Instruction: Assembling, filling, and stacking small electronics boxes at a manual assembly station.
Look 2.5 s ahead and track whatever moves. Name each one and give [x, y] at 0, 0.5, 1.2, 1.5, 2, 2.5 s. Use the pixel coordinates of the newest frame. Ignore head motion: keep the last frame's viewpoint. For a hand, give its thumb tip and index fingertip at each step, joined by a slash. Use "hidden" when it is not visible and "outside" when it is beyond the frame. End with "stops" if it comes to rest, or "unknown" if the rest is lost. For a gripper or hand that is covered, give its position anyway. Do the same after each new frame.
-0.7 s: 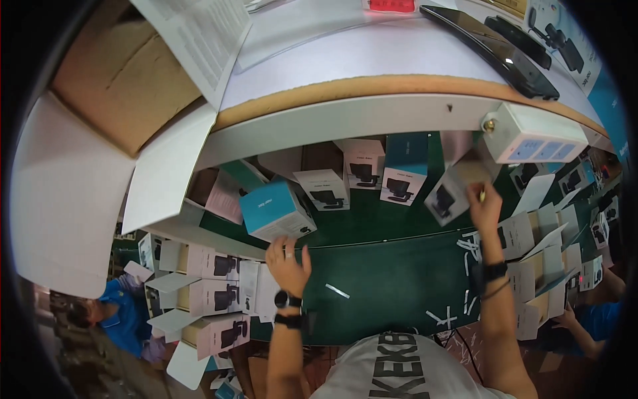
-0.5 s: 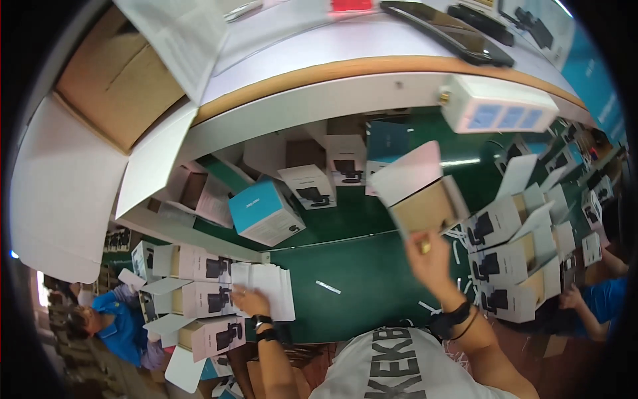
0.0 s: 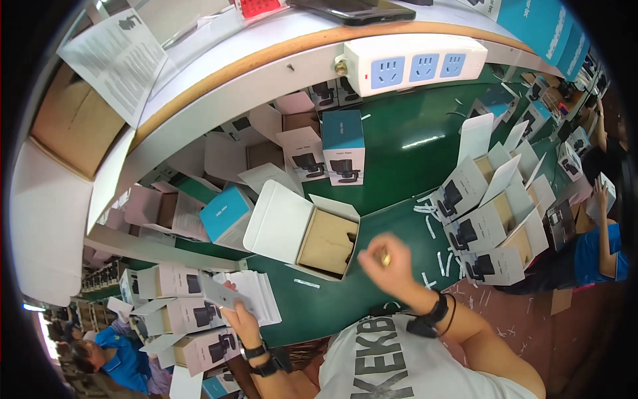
open white product box with cardboard insert: [325, 242] [342, 270] [344, 262] stops
small grey instruction booklet: [223, 294] [286, 283] hidden hidden hidden hidden
small yellow-handled knife: [385, 259] [391, 271] [398, 269] [391, 258] [391, 236] [389, 246]
left hand: [239, 299]/[221, 285] [312, 286]/[270, 258] [318, 291]/[289, 270] [338, 282]/[305, 262] [374, 290]/[356, 257] [374, 292]/[356, 259]
right hand: [360, 256]/[368, 246] [373, 271]/[386, 262] [387, 280]/[391, 262] [377, 263]/[379, 249] [385, 235]/[388, 229] [381, 251]/[383, 244]

